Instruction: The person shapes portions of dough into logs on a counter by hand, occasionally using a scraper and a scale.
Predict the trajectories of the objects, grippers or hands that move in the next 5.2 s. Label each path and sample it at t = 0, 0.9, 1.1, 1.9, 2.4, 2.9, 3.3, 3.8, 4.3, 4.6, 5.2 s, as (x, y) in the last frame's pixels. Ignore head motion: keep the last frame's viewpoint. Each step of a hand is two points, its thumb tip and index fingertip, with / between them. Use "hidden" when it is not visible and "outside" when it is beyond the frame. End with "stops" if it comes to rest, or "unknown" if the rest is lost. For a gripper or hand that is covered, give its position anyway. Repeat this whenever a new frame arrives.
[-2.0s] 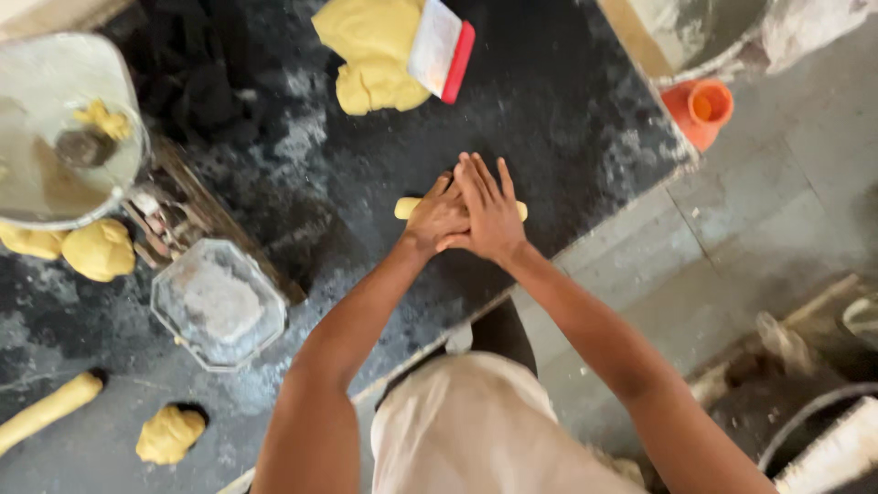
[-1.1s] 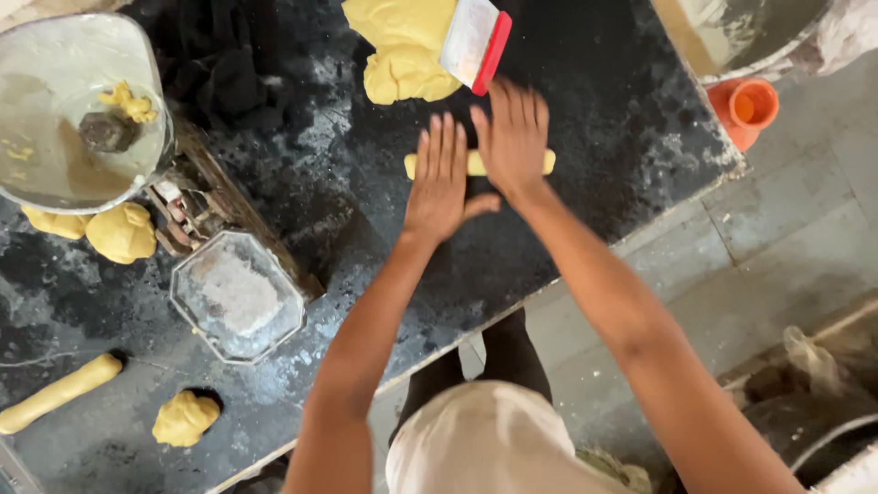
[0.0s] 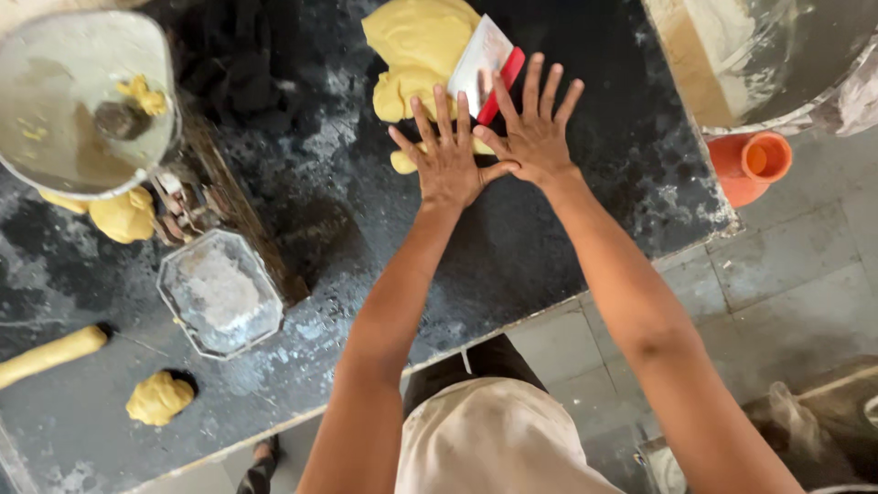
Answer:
yellow dough log: (469, 148) (463, 216) (459, 239) (473, 198) (470, 233) (463, 234) (463, 200) (459, 224) (419, 262) (29, 325) outside
yellow dough portion: (159, 398) (159, 398) (159, 398) (159, 398) (159, 398) (159, 398) (159, 398) (159, 398) (159, 398) (159, 398) (149, 450)
left hand: (515, 182)/(461, 111) (454, 302)/(439, 227) (453, 292)/(425, 224) (496, 198)/(444, 135) (461, 276)/(426, 216) (460, 323)/(438, 241) (449, 251)/(446, 181) (410, 230)/(381, 200) (328, 326)/(290, 306) outside outside/(100, 460)
right hand: (476, 142)/(498, 88) (461, 275)/(462, 231) (476, 297)/(485, 251) (462, 180)/(469, 145) (436, 262)/(442, 224) (446, 279)/(448, 247) (467, 227)/(465, 193) (516, 262)/(530, 230) (424, 297)/(415, 264) (46, 386)/(8, 360) outside/(101, 475)

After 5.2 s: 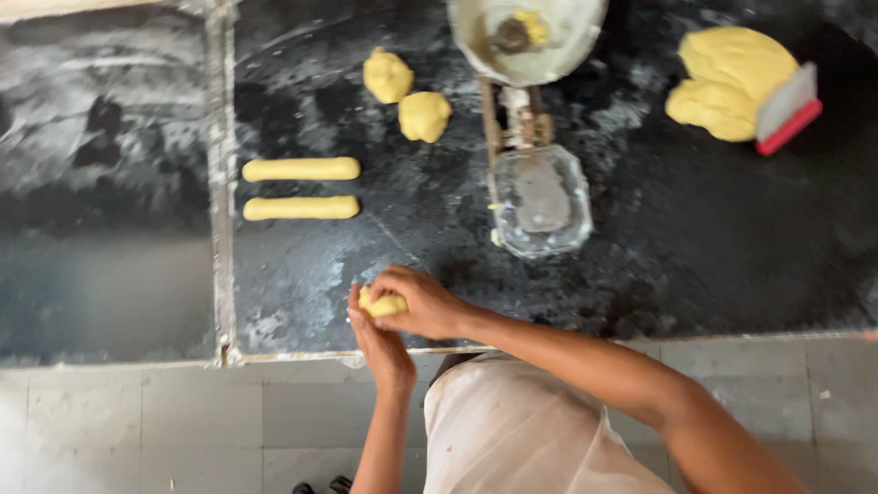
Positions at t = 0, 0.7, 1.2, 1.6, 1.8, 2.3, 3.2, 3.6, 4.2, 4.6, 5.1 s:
yellow dough portion: (381, 302) (759, 237) outside (753, 224) (759, 241) (741, 245) (753, 224) (815, 246) (789, 246) (797, 247) (758, 231)
left hand: (348, 315)/(361, 287) (720, 197)/(699, 154) (654, 193)/(645, 163) (658, 199)/(645, 165) (663, 198)/(651, 163) (677, 194)/(664, 162) (672, 188)/(658, 160) (670, 192)/(658, 166) (672, 193)/(662, 164) (762, 194)/(784, 157) (784, 197)/(802, 167)
right hand: (381, 320)/(376, 296) (750, 263)/(770, 229) outside (764, 195)/(782, 187) (737, 217)/(757, 215) (736, 253)/(746, 233) (740, 218)/(763, 217) (798, 258)/(841, 245) (788, 190)/(851, 173) (852, 185)/(874, 175) (820, 189)/(838, 178)

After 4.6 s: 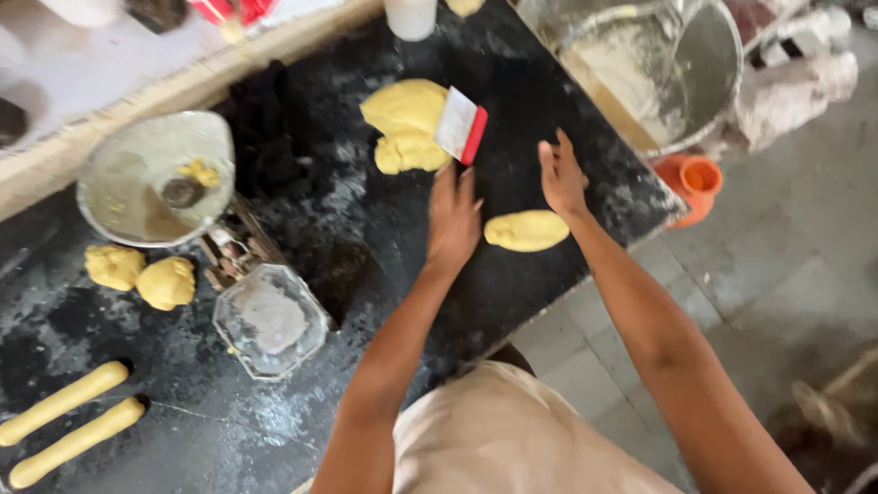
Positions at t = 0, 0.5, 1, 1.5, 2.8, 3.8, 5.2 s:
yellow dough portion: (527, 231) (509, 225) (510, 235) (505, 221) stops
left hand: (477, 204)/(466, 172) (514, 184)/(511, 155) (509, 290)/(515, 238) (520, 276)/(508, 202) (496, 173)/(482, 145) (499, 180)/(498, 145) (507, 187)/(498, 163)
right hand: (542, 154)/(555, 135) (530, 166)/(539, 149) (500, 294)/(520, 241) (499, 254)/(518, 208) (501, 177)/(507, 148) (510, 169)/(505, 160) (507, 157)/(502, 151)

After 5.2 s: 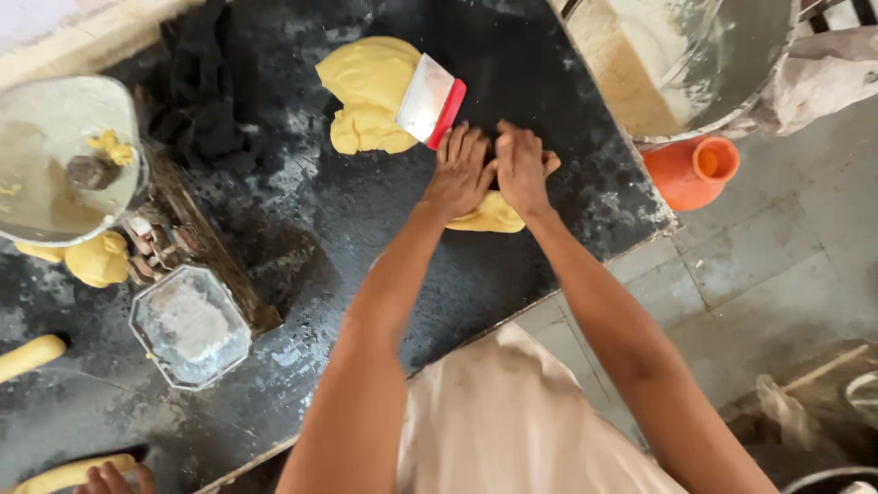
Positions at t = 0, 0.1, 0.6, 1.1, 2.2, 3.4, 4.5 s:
yellow dough portion: (487, 213) (489, 219) (503, 247) (480, 213) (481, 191) (477, 275) (490, 211)
left hand: (498, 173)/(493, 140) (482, 219)/(476, 215) (481, 252)/(486, 233) (488, 228)/(497, 185) (501, 172)/(502, 145) (453, 268)/(418, 240) (503, 203)/(511, 172)
right hand: (502, 141)/(500, 126) (480, 211)/(498, 196) (488, 258)/(498, 237) (458, 251)/(507, 194) (480, 182)/(532, 134) (509, 272)/(540, 244) (459, 233)/(478, 160)

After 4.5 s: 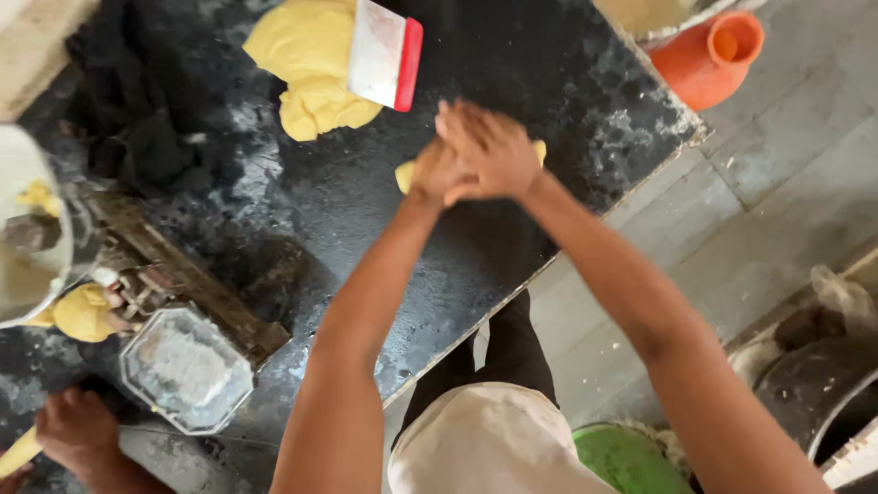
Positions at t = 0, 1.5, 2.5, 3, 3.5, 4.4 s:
yellow dough portion: (471, 165) (472, 263) (445, 168) (441, 201) (444, 214) (439, 149)
left hand: (483, 154)/(483, 119) (464, 288)/(427, 250) (473, 175)/(401, 107) (478, 249)/(417, 184) (475, 299)/(440, 227) (445, 146)/(403, 106)
right hand: (443, 196)/(443, 110) (511, 268)/(520, 231) (431, 137)/(427, 89) (440, 214)/(432, 176) (456, 260)/(449, 219) (450, 126)/(443, 75)

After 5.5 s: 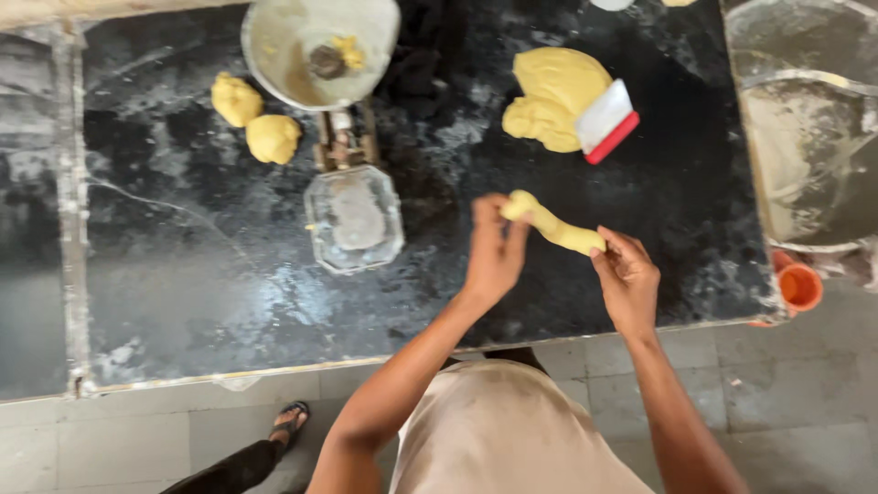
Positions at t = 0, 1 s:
yellow dough portion: (554, 228) (190, 184)
left hand: (523, 216)/(506, 200) (362, 115)/(362, 103)
right hand: (590, 247)/(596, 225) (560, 252)/(573, 235)

